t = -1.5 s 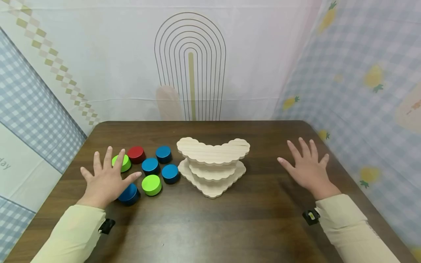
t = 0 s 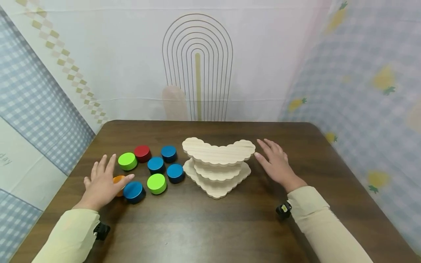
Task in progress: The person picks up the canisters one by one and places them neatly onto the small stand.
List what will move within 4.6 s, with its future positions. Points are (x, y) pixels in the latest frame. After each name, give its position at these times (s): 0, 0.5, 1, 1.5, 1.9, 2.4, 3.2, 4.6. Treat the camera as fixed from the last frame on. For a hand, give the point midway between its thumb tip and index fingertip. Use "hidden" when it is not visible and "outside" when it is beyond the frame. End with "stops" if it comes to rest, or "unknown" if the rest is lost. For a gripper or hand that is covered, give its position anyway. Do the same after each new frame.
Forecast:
orange canister: (119, 184) (119, 184) (119, 184) (119, 184) (118, 185) (114, 180) (133, 165) (180, 142)
left hand: (126, 163) (123, 168) (120, 179) (122, 185) (123, 187) (119, 182) (136, 165) (183, 145)

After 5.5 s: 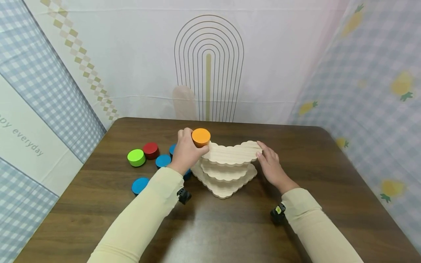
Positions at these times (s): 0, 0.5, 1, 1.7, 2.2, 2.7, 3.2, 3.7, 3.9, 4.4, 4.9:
orange canister: (201, 138) (215, 134) (236, 137) (249, 137) (255, 140) stops
left hand: (202, 140) (216, 138) (236, 140) (250, 140) (255, 141) (253, 142) (252, 141) (228, 134) (216, 135) (184, 145) (155, 158)

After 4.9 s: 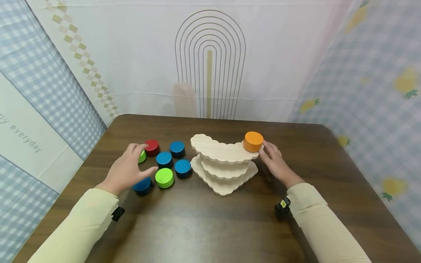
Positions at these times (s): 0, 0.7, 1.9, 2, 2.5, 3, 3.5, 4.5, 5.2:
blue metallic canister: (143, 186) (143, 186) (143, 185) (143, 184) (146, 178) (150, 167) (164, 158) (208, 143) (234, 143)
left hand: (154, 156) (147, 176) (147, 185) (147, 185) (148, 177) (153, 168) (167, 159) (210, 146) (234, 145)

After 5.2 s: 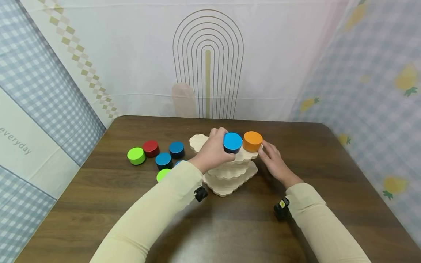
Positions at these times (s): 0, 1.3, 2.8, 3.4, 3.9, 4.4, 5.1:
left hand: (233, 145) (238, 148) (194, 150) (172, 161) (167, 168) (167, 175) (169, 176)

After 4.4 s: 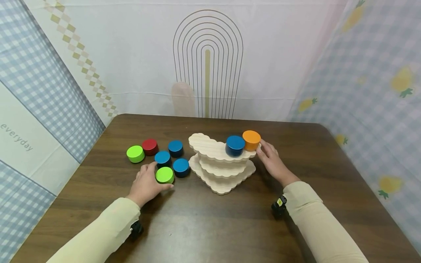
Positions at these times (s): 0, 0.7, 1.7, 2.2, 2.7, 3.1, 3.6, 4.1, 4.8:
lime green canister: (165, 176) (165, 176) (166, 172) (179, 165) (192, 154) (201, 144) (212, 141) (217, 143) (217, 143)
left hand: (166, 173) (167, 175) (168, 174) (182, 167) (194, 156) (204, 147) (214, 144) (217, 146) (217, 147)

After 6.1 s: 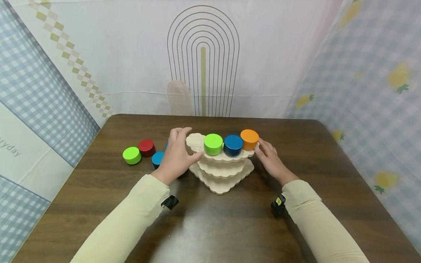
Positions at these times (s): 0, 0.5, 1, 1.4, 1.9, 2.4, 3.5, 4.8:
lime green canister: (132, 156) (132, 156) (132, 156) (132, 156) (132, 156) (132, 154) (131, 155) (152, 139)
left hand: (199, 140) (171, 138) (148, 141) (137, 144) (133, 148) (135, 152) (134, 156) (156, 140)

